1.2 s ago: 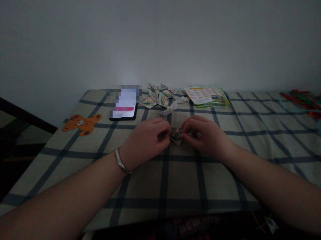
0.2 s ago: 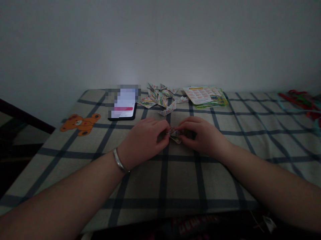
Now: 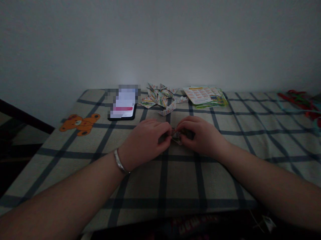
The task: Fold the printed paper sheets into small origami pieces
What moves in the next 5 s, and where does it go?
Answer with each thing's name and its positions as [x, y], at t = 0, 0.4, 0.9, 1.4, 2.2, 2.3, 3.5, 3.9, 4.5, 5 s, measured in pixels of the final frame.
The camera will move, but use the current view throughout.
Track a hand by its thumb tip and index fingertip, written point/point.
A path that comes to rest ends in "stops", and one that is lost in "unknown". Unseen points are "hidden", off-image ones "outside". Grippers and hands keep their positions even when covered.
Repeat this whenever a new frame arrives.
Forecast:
right hand: [181, 137]/[177, 133] [182, 138]/[178, 136] [181, 138]/[177, 137] [180, 138]/[175, 137] [176, 138]/[173, 139] [176, 139]/[173, 139] [185, 143]/[180, 137] [179, 144]/[176, 137] [181, 140]/[182, 135] [180, 138]/[186, 139]

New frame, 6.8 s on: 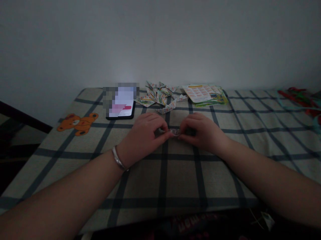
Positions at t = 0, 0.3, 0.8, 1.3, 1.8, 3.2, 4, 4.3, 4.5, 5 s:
left hand: [172, 133]/[165, 133] [170, 134]/[169, 129] [169, 137]/[173, 126] [166, 137]/[173, 130] [164, 137]/[174, 133] [170, 134]/[172, 132] stops
right hand: [179, 137]/[182, 134] [177, 140]/[181, 134] [177, 136]/[175, 134] [178, 134]/[180, 135] [179, 140]/[180, 135] [176, 135]/[185, 136] [177, 134]/[179, 133] stops

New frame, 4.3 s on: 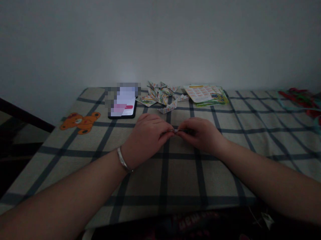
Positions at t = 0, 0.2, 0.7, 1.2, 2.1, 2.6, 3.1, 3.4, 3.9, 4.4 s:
small folded paper origami boat: [176, 131] [174, 130] [177, 131] [177, 128] [175, 124] [175, 128] [174, 132] [177, 135] [175, 130] [175, 131]
left hand: [174, 134]/[172, 133] [172, 134]/[170, 133] [172, 133]/[172, 133] [165, 129]/[169, 130] [162, 125]/[161, 129] [170, 132]/[168, 131] [171, 135]/[168, 137] [170, 134]/[169, 136] [170, 131]/[169, 132] [170, 131]/[169, 131]
right hand: [177, 134]/[178, 133] [178, 132]/[180, 133] [179, 133]/[180, 134] [182, 130]/[187, 134] [188, 125]/[184, 127] [180, 131]/[178, 130] [178, 135]/[178, 134] [179, 139]/[182, 138] [179, 134]/[179, 132] [180, 133]/[180, 132]

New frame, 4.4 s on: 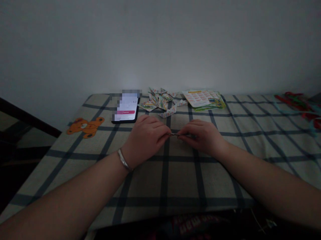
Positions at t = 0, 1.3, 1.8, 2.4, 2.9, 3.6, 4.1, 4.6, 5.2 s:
small folded paper origami boat: [175, 135] [180, 97] [178, 102] [184, 101] stops
green and white printed paper sheet: [198, 99] [198, 99] [198, 99] [198, 99] [199, 97] [198, 107] [189, 119] [183, 127] [182, 131]
left hand: [170, 135]/[169, 135] [163, 133]/[168, 127] [165, 136]/[169, 131] [165, 136]/[169, 132] [165, 137]/[169, 132] [165, 136]/[168, 132] [164, 134]/[165, 128] [167, 144]/[169, 138] [168, 146]/[168, 146]
right hand: [180, 137]/[179, 136] [185, 101]/[186, 103] [178, 104]/[180, 106] [194, 105]/[194, 102] [193, 107]/[195, 105] [200, 120]/[201, 121] [191, 134]/[184, 135] [187, 142]/[186, 143] [188, 144]/[186, 144]

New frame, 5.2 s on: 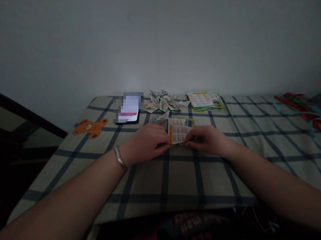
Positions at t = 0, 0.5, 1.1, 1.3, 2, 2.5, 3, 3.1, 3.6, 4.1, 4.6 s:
green and white printed paper sheet: [181, 131] [180, 140] [182, 141] [182, 138] stops
left hand: [169, 146]/[169, 146] [167, 143]/[173, 136] [161, 137]/[170, 135] [165, 135]/[171, 131] [172, 137]/[174, 134] [172, 142]/[175, 134] [174, 141]/[177, 131] [174, 141]/[176, 129] [172, 142]/[175, 127] [171, 132]/[172, 127] [168, 133]/[169, 131]
right hand: [187, 144]/[186, 144] [189, 152]/[189, 154] [186, 139]/[187, 142] [184, 133]/[184, 134] [183, 129]/[184, 129] [181, 130]/[185, 127] [183, 127]/[184, 127] [183, 127]/[184, 127] [183, 128]/[182, 129] [184, 125]/[183, 129] [182, 129]/[182, 130]

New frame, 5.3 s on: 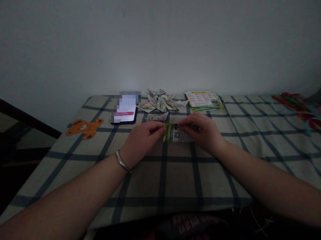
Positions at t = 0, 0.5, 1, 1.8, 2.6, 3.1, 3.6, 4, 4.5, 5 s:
green and white printed paper sheet: [179, 133] [178, 137] [180, 137] [177, 129] [174, 127] [173, 132] [173, 135] stops
left hand: [165, 128]/[167, 129] [168, 130]/[172, 131] [168, 130]/[170, 131] [162, 126]/[166, 116] [161, 123]/[164, 116] [161, 127]/[164, 122] [163, 129]/[164, 127] [162, 129]/[163, 127] [163, 129]/[163, 131] [164, 136]/[162, 135]
right hand: [183, 126]/[179, 126] [180, 131]/[172, 127] [179, 130]/[173, 125] [183, 126]/[183, 118] [183, 124]/[183, 118] [182, 128]/[181, 123] [181, 130]/[180, 127] stops

